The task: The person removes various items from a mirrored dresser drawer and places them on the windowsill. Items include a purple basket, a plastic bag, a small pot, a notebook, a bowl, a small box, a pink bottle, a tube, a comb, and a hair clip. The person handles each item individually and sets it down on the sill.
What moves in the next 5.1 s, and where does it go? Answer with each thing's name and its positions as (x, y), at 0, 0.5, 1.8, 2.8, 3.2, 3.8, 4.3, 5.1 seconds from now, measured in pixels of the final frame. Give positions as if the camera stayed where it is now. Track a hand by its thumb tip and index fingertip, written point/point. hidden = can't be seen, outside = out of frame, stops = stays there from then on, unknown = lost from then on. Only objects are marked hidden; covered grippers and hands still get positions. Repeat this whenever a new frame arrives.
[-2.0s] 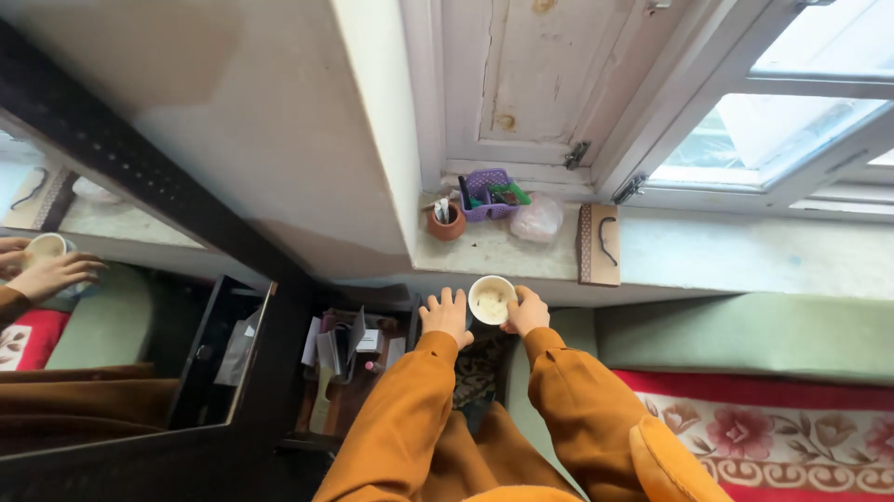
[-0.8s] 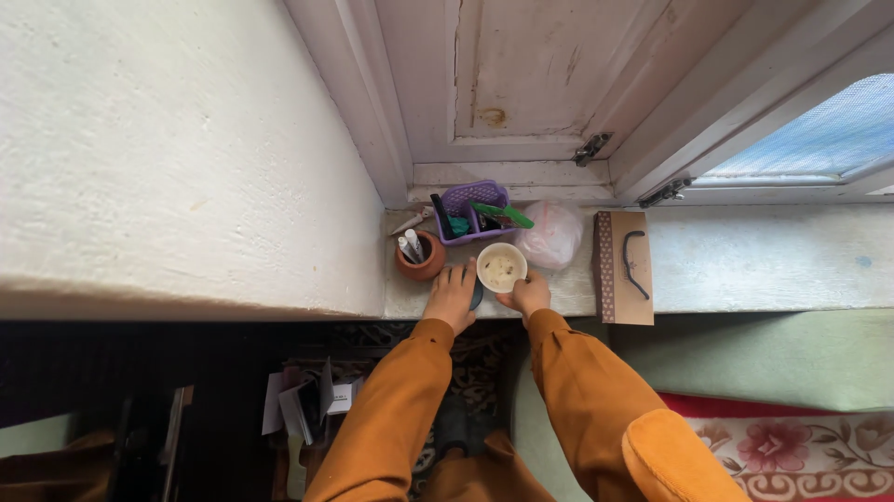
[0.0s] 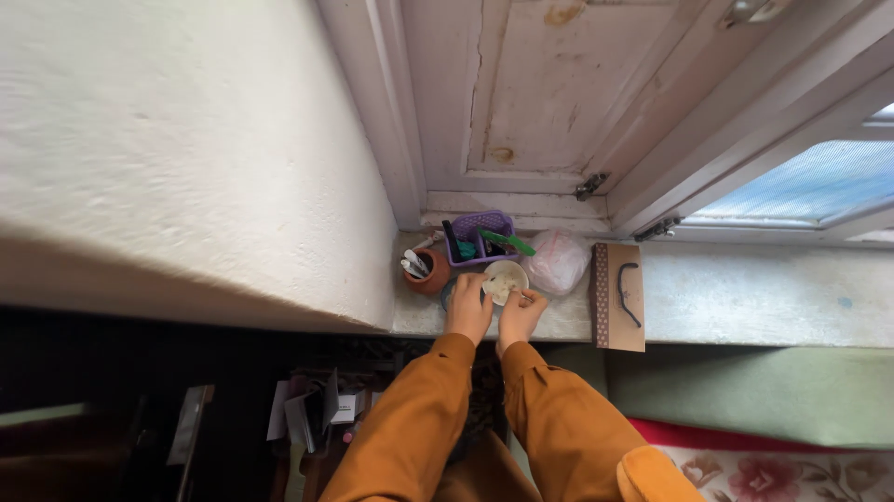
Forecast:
clear plastic tub of papers and notebooks: (304, 409) (304, 409) (304, 409) (304, 409) (304, 409) (304, 409) (301, 412) (283, 450)
left hand: (490, 295)/(487, 278) (477, 286)/(481, 270) outside (246, 490)/(237, 470) (262, 443)/(251, 429) (331, 445)/(317, 454) (321, 428)/(318, 432) (322, 466)/(314, 468)
right hand: (516, 291)/(524, 295) (505, 279)/(503, 270) outside (251, 497)/(242, 485) (294, 450)/(285, 435) (319, 411)/(325, 406) (317, 411)/(309, 397) (306, 446)/(291, 422)

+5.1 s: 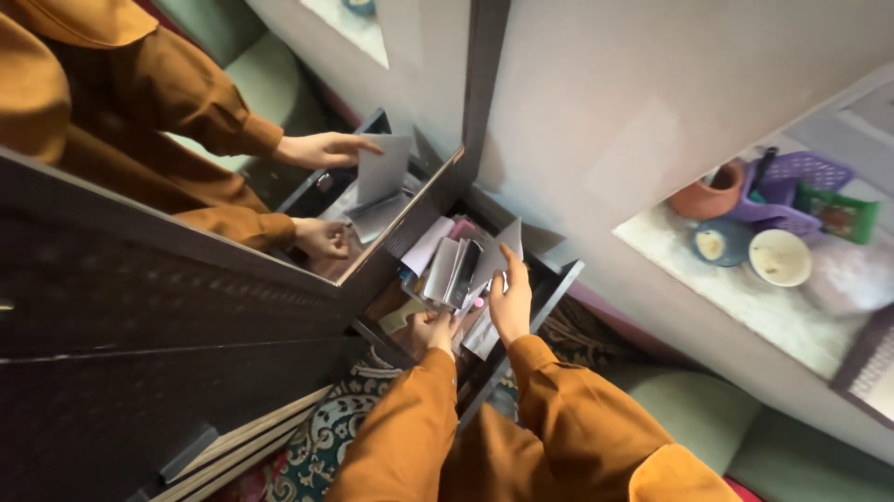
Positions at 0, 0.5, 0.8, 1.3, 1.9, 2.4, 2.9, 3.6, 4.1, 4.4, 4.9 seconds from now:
clear plastic tub of papers and notebooks: (455, 268) (564, 276) (699, 281) (884, 373) outside outside outside outside outside outside outside
left hand: (451, 313)/(440, 311) (500, 318)/(486, 316) (541, 317)/(525, 306) (599, 344)/(587, 330) (754, 360)/(740, 345) (806, 372)/(748, 343) (865, 388)/(793, 350) (853, 400)/(800, 377) outside/(841, 342) (890, 358)/(828, 322) (823, 322)/(798, 309)
right hand: (499, 273)/(503, 243) (605, 282)/(693, 276) (679, 272)/(709, 289) (763, 345)/(746, 377) outside/(880, 422) outside outside outside outside (847, 372)/(839, 383) (822, 368)/(797, 369)

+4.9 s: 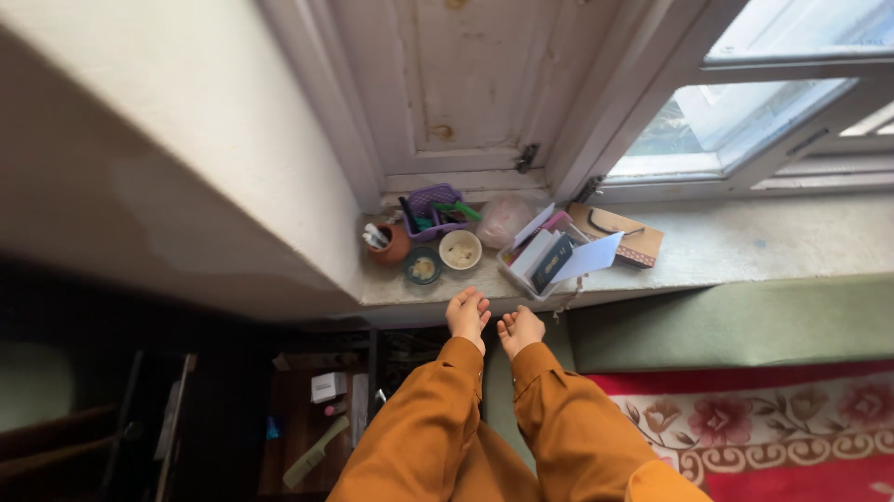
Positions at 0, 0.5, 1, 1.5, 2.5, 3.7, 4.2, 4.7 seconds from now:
small white medicine box: (328, 386) (328, 386) (328, 386) (328, 386) (320, 384) (268, 466) (270, 500) (346, 456)
left hand: (480, 295)/(473, 290) (371, 368)/(372, 354) (264, 452)/(259, 443) (257, 462)/(247, 456) (310, 418)/(300, 407) (301, 490)/(262, 434) outside/(258, 485) outside/(327, 443)
right hand: (518, 307)/(514, 313) (403, 342)/(403, 337) (316, 424)/(319, 411) (330, 415)/(334, 404) (327, 398)/(300, 376) outside/(189, 501) outside outside

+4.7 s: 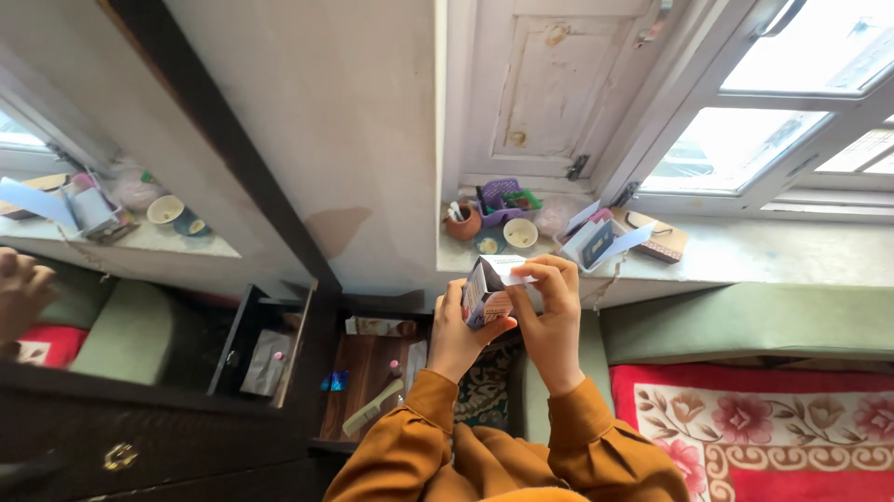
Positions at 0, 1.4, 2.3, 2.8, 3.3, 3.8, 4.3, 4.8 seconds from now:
small white medicine box: (493, 290) (538, 258) (469, 235) (454, 236) stops
left hand: (514, 325)/(472, 292) (545, 293)/(516, 268) (465, 250)/(448, 254) (453, 241)/(440, 241) (454, 233)/(443, 234) (460, 236)/(445, 249) (469, 265)/(469, 260) (440, 306)/(435, 303)
right hand: (511, 282)/(518, 270) (546, 267)/(548, 259) (475, 249)/(470, 224) (476, 222)/(465, 212) (465, 214)/(464, 212) (479, 223)/(469, 212) (494, 250)/(480, 238) (459, 299)/(442, 289)

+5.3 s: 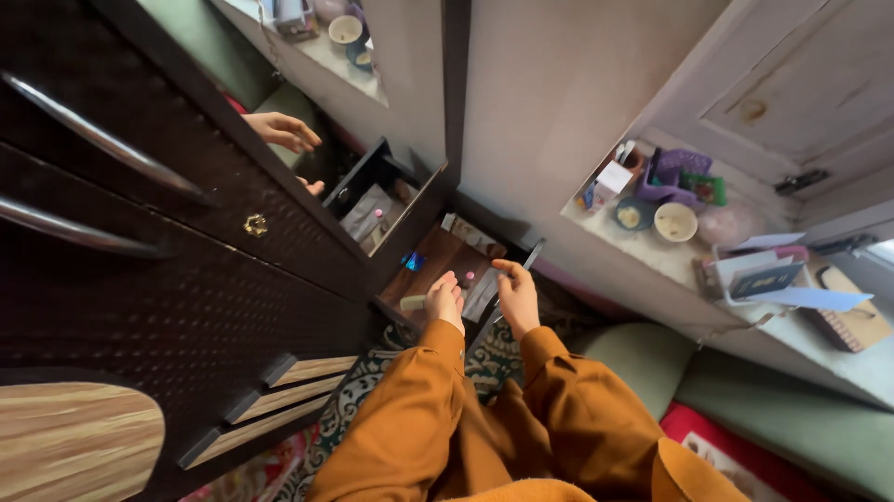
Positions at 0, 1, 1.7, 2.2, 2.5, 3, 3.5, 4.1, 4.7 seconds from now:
small clear bottle with pink cap: (468, 278) (466, 279) (470, 275) (494, 282) (530, 292) (620, 298) (656, 292) (647, 256) (648, 253)
left hand: (454, 280)/(449, 273) (449, 296)/(443, 284) (454, 284)/(450, 273) (483, 294)/(482, 272) (533, 303)/(537, 284) (631, 308)/(642, 289) (653, 297)/(642, 277) (660, 250)/(650, 240) (669, 241)/(670, 229)
right hand: (500, 278)/(492, 264) (469, 286)/(469, 269) (473, 272)/(472, 269) (501, 282)/(499, 268) (538, 307)/(541, 283) (644, 304)/(649, 289) (690, 292)/(696, 281) (676, 249)/(681, 236) (683, 249)/(689, 229)

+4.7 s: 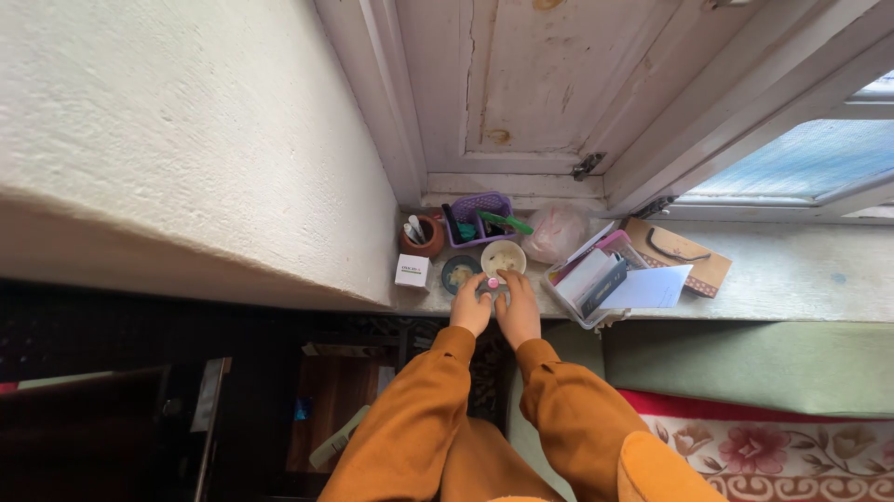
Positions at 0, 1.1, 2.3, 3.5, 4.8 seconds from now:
small clear bottle with pink cap: (490, 286) (492, 263) stops
long cream and orange carton: (339, 350) (339, 350) (339, 350) (326, 379) (341, 490)
left hand: (486, 294)/(485, 274) (403, 395)/(392, 375) (334, 440)/(317, 418) (323, 391)/(320, 402) (317, 500)/(310, 474)
right hand: (503, 295)/(498, 271) (406, 442)/(399, 414) (342, 431)/(340, 404) (344, 386)/(341, 358) outside/(378, 459)

